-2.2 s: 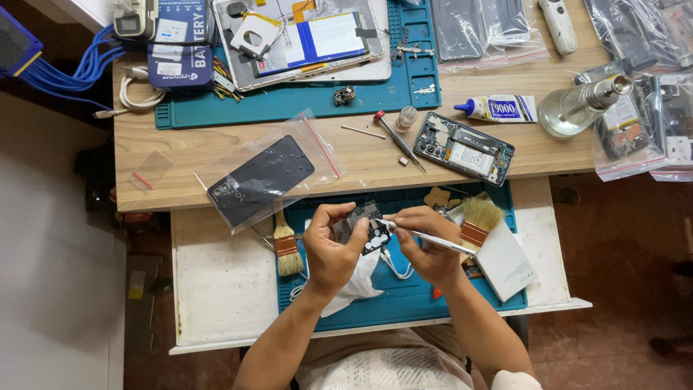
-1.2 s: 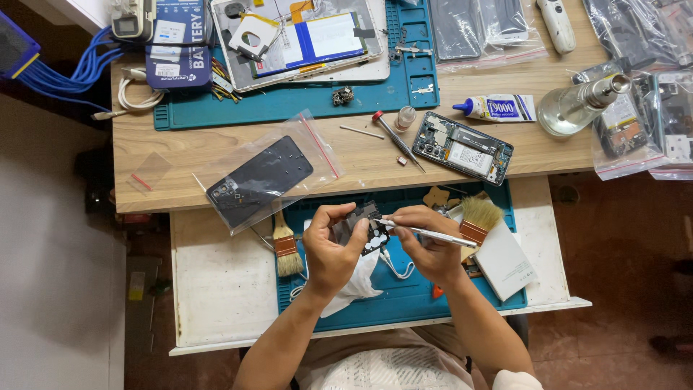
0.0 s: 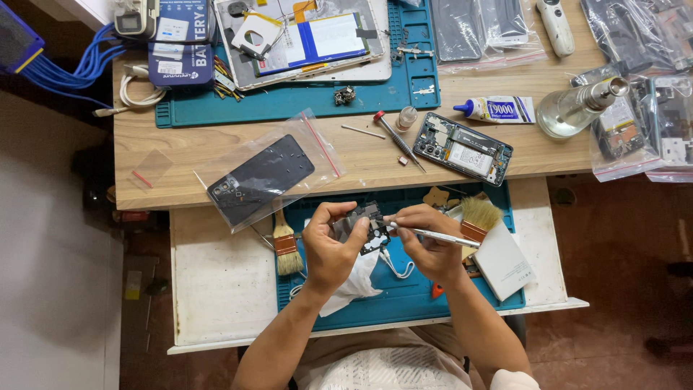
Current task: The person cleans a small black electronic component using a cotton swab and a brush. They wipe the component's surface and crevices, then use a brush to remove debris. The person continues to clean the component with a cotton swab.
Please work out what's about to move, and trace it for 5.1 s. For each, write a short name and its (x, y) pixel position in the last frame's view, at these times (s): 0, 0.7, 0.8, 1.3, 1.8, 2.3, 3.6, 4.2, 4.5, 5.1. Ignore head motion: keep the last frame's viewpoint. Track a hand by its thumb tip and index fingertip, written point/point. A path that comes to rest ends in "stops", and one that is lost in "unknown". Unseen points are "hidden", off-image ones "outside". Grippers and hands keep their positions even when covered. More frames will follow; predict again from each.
slim silver precision tool: (433, 234) (431, 230) (434, 229) (435, 228) (433, 230) (434, 231) (428, 257) (415, 264) (425, 262) (424, 266)
right hand: (400, 227)/(396, 220) (395, 228)/(392, 220) (399, 227)/(395, 219) (398, 227)/(395, 220) (397, 227)/(394, 220) (398, 228)/(395, 221) (391, 237)/(387, 233) (388, 239)/(376, 236) (395, 238)/(385, 237) (394, 240)/(384, 241)

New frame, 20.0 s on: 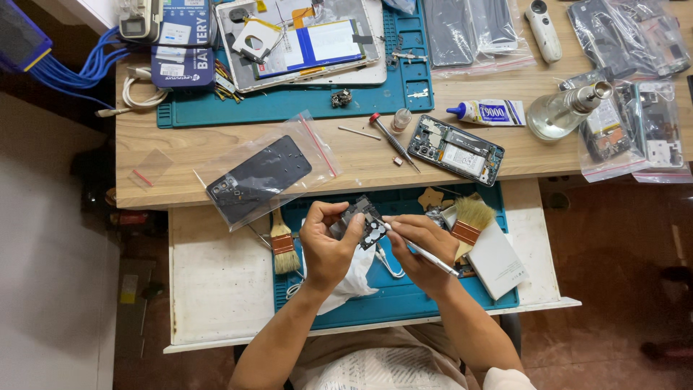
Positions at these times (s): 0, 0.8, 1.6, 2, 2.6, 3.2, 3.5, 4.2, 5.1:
left hand: (364, 217)/(351, 207) (363, 216)/(350, 207) (367, 218)/(353, 211) (363, 216)/(355, 194) stops
right hand: (387, 231)/(389, 229) (387, 231)/(389, 229) (398, 229)/(399, 223) (388, 227)/(391, 223) (387, 227)/(390, 223) (388, 227)/(391, 221) (386, 227)/(389, 220) (390, 226)/(391, 220) (399, 224)/(399, 213)

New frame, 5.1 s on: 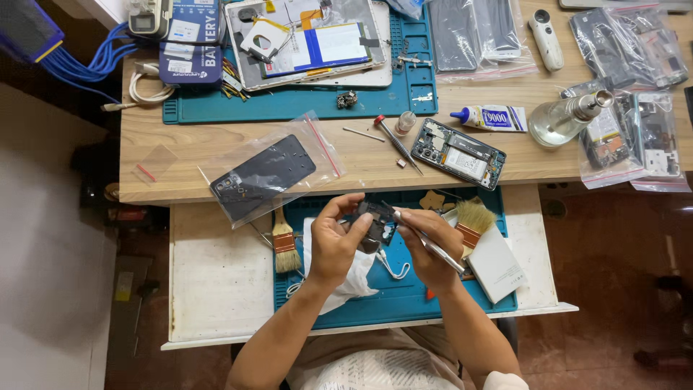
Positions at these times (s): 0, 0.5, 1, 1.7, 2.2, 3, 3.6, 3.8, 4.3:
slim silver precision tool: (430, 244) (425, 240) (434, 242) (429, 238) (431, 238) (432, 236) (431, 228) stops
left hand: (368, 215)/(361, 193) (370, 215)/(363, 205) (367, 212)/(360, 209) (368, 214)/(363, 211) stops

